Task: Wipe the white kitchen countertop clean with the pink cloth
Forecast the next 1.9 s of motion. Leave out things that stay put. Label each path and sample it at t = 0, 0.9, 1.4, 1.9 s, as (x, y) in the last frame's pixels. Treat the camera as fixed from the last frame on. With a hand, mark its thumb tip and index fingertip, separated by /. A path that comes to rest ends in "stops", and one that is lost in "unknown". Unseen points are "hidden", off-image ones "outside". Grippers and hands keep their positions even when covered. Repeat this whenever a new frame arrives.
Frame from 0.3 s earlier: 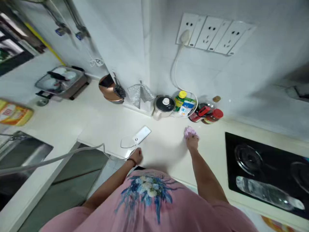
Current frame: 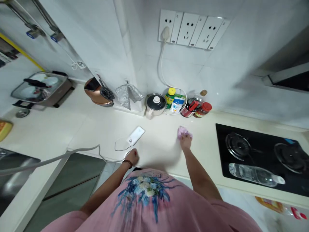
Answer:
pink cloth: (183, 133) (183, 141) (204, 155) (171, 150)
right hand: (178, 137)/(177, 135) (182, 146)/(180, 143) (202, 159)/(200, 156) (172, 156)/(170, 152)

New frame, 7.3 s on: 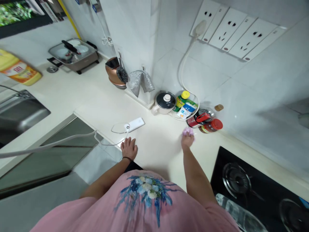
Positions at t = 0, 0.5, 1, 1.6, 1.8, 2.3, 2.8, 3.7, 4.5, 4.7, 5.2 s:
pink cloth: (188, 132) (160, 130) (207, 167) (168, 152) (187, 162) (185, 167) (173, 170) (192, 147) (159, 145) (171, 155) (153, 148)
left hand: (135, 146)/(134, 140) (134, 146)/(134, 140) (135, 146)/(134, 139) (135, 146)/(134, 139) (135, 146)/(134, 139) (135, 146)/(134, 139) (135, 146)/(134, 139) (135, 146)/(134, 139) (157, 150)/(159, 145) (166, 157)/(170, 155) unknown
right hand: (185, 135)/(185, 133) (157, 135)/(158, 131) (203, 169)/(203, 165) (167, 158)/(165, 153) (185, 167)/(183, 162) (183, 174)/(183, 169) (171, 178)/(170, 172) (182, 145)/(184, 141) (169, 155)/(167, 150) (191, 187)/(188, 184) (232, 205)/(254, 226)

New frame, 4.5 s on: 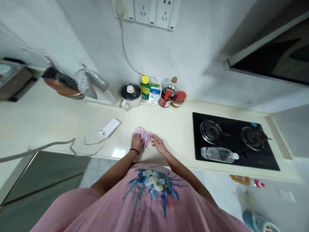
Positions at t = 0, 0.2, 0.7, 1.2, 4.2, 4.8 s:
pink cloth: (143, 135) (156, 138) (138, 140) (119, 142) (179, 129) (144, 110)
clear plastic water bottle: (219, 154) (219, 154) (219, 153) (184, 134) (217, 150) (217, 150)
left hand: (143, 140)/(142, 136) (153, 142)/(156, 139) unknown
right hand: (153, 139)/(151, 136) (179, 154)/(178, 154) (210, 150)/(228, 155) (184, 140)/(189, 134) (192, 164)/(198, 160) (192, 164)/(198, 160)

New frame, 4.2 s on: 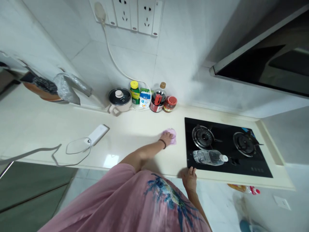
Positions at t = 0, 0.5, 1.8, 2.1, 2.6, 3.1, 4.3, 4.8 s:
pink cloth: (170, 135) (135, 116) (141, 122) (167, 119) (180, 147) (180, 127) (166, 143) (150, 145)
left hand: (172, 142)/(173, 138) (138, 118)/(135, 114) (141, 128)/(142, 123) (166, 122)/(169, 121) (180, 148)/(182, 147) (179, 133)/(183, 130) (164, 150)/(167, 147) unknown

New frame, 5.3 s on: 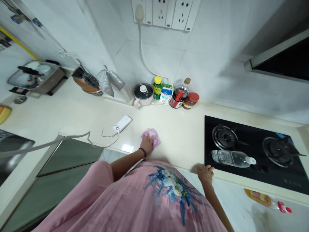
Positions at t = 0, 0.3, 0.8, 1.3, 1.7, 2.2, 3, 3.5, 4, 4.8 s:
pink cloth: (152, 137) (164, 134) (134, 137) (156, 143) (149, 147) (159, 148) (175, 150) (174, 148) (176, 143) (191, 157)
left hand: (152, 145)/(153, 136) (163, 139)/(165, 133) (138, 144)/(137, 137) (154, 149)/(156, 146) (148, 151)/(149, 149) unknown
right hand: (200, 167)/(209, 165) (200, 167)/(209, 165) (199, 166)/(208, 164) (199, 167)/(208, 164) (199, 167)/(208, 165) (198, 167)/(208, 166) (199, 166)/(204, 161) (177, 155)/(176, 151) (169, 150)/(170, 147) (189, 164)/(188, 158)

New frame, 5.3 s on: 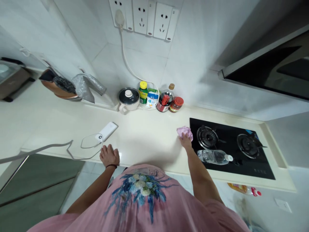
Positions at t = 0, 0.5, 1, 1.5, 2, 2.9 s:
pink cloth: (165, 147) (151, 135) (180, 151) (154, 152) (162, 154) (178, 163)

